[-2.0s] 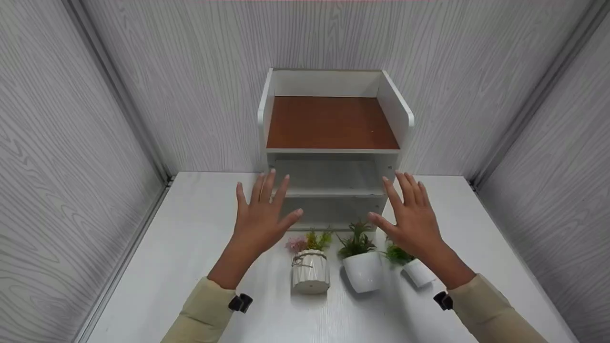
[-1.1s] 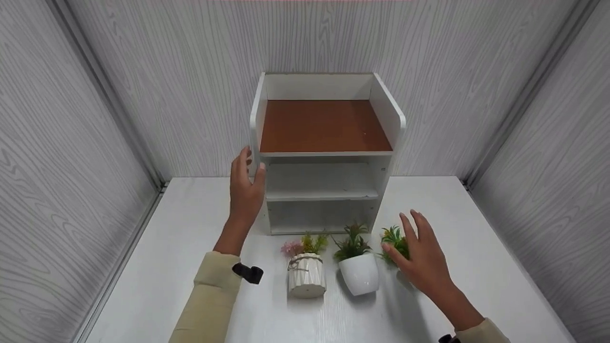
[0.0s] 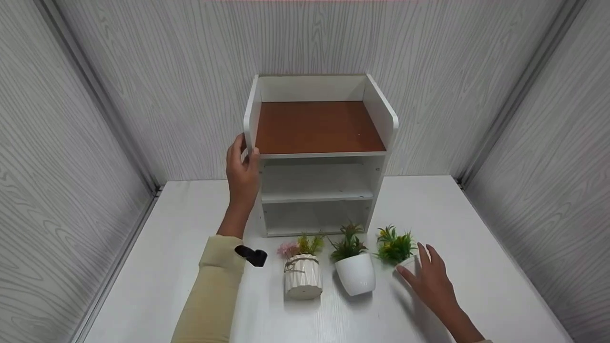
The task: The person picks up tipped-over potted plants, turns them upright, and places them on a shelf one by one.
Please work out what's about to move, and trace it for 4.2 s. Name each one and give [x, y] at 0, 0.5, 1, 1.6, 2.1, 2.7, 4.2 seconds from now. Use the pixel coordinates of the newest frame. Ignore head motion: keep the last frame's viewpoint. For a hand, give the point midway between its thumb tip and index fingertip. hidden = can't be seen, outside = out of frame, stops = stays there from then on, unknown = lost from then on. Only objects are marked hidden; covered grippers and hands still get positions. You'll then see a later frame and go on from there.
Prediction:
right hand: [405, 250] [407, 256] [407, 258] [405, 256] [405, 258] [409, 264] [400, 258]

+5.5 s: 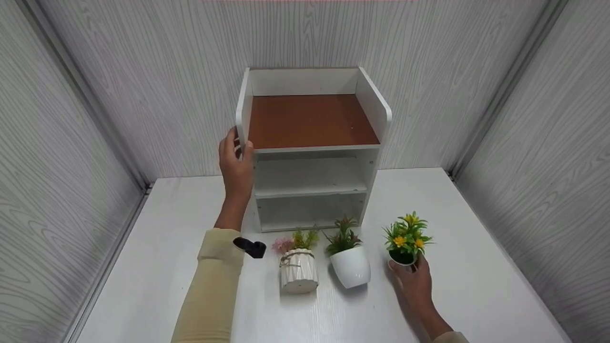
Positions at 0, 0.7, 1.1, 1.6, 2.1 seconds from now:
small white pot with yellow flowers: [404, 250] [403, 246] [399, 234] [391, 215] [387, 187]
right hand: [397, 249] [396, 245] [391, 234] [383, 214] [381, 189]

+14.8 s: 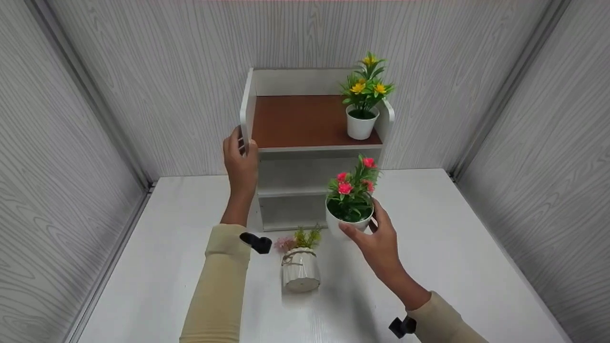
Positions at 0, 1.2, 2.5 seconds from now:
round white pot with red flowers: [350, 206] [319, 135] [308, 111]
right hand: [351, 205] [319, 134] [307, 108]

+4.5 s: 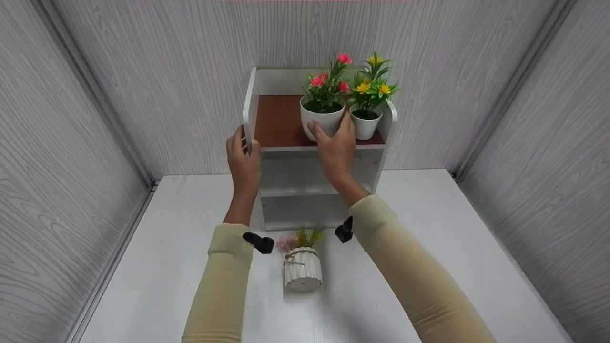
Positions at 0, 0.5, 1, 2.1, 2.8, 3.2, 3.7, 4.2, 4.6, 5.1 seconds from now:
ribbed twine-tied pot with pink and green sprigs: [302, 263] [302, 263] [302, 263] [302, 263] [301, 263] [308, 259] [312, 256] [313, 257] [316, 251] [319, 248]
right hand: [325, 110] [328, 134] [327, 183] [306, 249] [305, 253] [313, 248] [317, 247] [315, 248] [316, 245] [321, 244]

